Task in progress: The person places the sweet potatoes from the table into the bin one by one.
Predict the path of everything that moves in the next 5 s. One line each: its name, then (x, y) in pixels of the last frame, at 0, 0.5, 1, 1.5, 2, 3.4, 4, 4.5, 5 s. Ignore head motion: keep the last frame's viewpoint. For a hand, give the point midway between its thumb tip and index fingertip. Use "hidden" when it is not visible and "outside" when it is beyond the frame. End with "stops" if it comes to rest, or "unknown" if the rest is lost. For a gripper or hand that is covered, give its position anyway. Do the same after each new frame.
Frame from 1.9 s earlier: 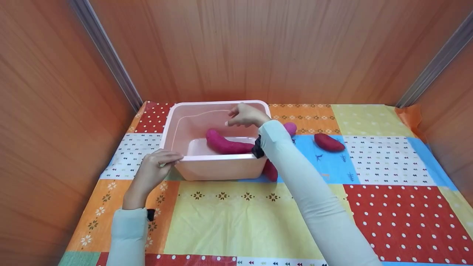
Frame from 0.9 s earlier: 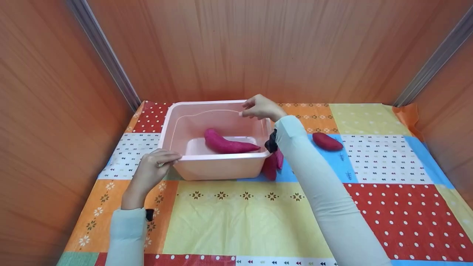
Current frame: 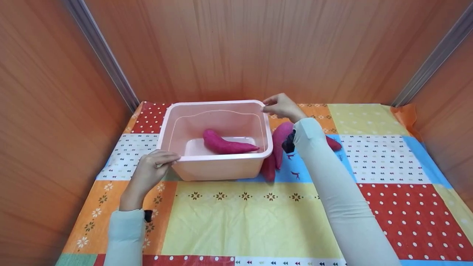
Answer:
right hand: (258, 108) (268, 111) (278, 118) (282, 127) (281, 135) (273, 144) (273, 144) (276, 145) (281, 140)

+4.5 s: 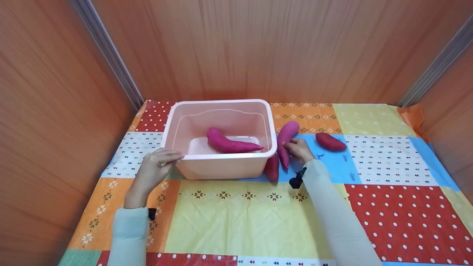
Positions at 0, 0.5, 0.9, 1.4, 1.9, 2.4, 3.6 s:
long light-purple sweet potato: (283, 140) (288, 138) (289, 135) (291, 130) (289, 126) (288, 122) (282, 108)
right hand: (280, 144) (285, 140) (286, 136) (288, 132) (288, 128) (286, 124) (280, 110)

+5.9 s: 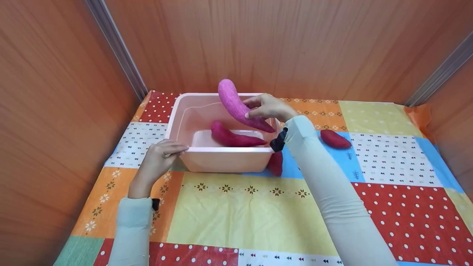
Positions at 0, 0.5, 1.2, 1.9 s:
long light-purple sweet potato: (238, 109) (236, 113) (236, 117) (234, 118)
right hand: (238, 111) (237, 116) (236, 119) (236, 121)

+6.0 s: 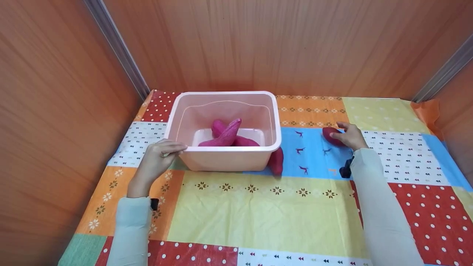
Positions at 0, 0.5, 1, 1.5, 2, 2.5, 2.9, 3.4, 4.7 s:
short dark-red sweet potato: (335, 137) (335, 136) (336, 136) (335, 136) (335, 135) (336, 133) (335, 132) (331, 131) (319, 123)
right hand: (331, 128) (331, 133) (333, 134) (333, 134) (333, 132) (334, 129) (333, 127) (327, 126) (316, 117)

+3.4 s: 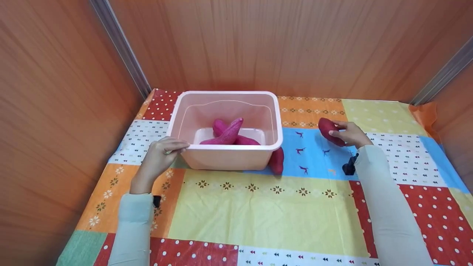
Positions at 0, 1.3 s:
short dark-red sweet potato: (331, 132) (319, 123)
right hand: (327, 127) (316, 118)

